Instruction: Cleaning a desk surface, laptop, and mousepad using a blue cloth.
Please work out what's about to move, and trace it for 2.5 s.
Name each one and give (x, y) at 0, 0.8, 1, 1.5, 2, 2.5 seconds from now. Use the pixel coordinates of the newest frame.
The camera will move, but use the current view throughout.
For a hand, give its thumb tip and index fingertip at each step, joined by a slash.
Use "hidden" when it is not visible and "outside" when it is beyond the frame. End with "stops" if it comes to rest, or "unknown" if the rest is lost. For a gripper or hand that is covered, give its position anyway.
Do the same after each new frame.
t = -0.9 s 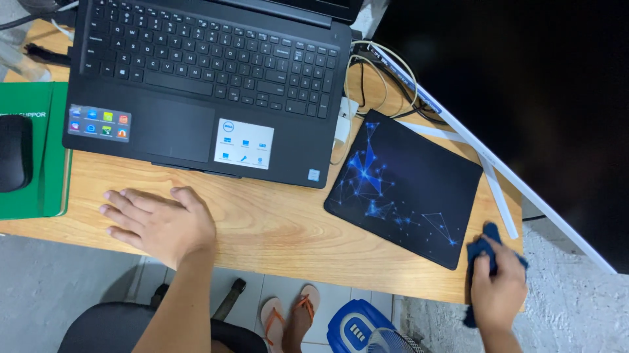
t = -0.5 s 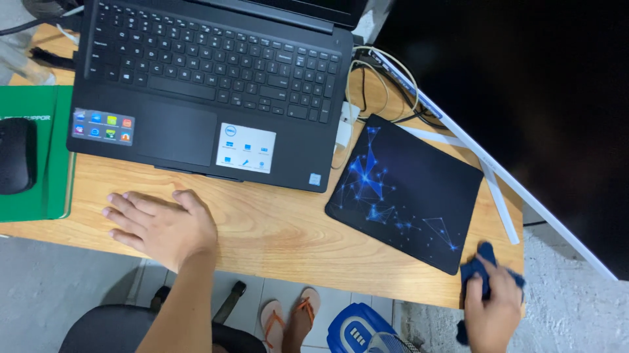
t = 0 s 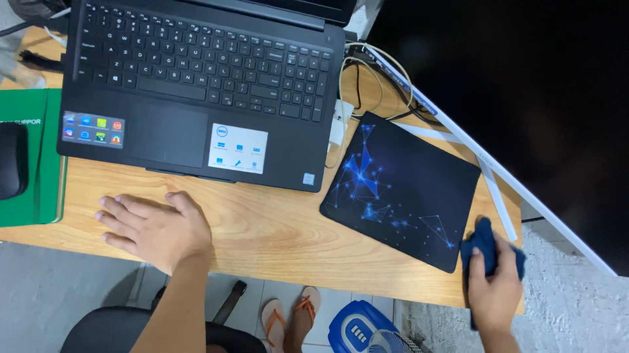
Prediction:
dark blue cloth: (485, 252) (475, 284) (482, 257) (473, 285) (475, 270) (487, 252)
left hand: (169, 195)/(112, 198) (167, 195)/(113, 196) (166, 194)/(112, 195) (169, 193)/(114, 192) (166, 191)/(111, 191) (167, 188)/(108, 185)
right hand: (476, 251)/(496, 236) (465, 285)/(483, 265) (475, 256)/(492, 239) (464, 287)/(483, 270) (467, 270)/(485, 251) (479, 254)/(494, 239)

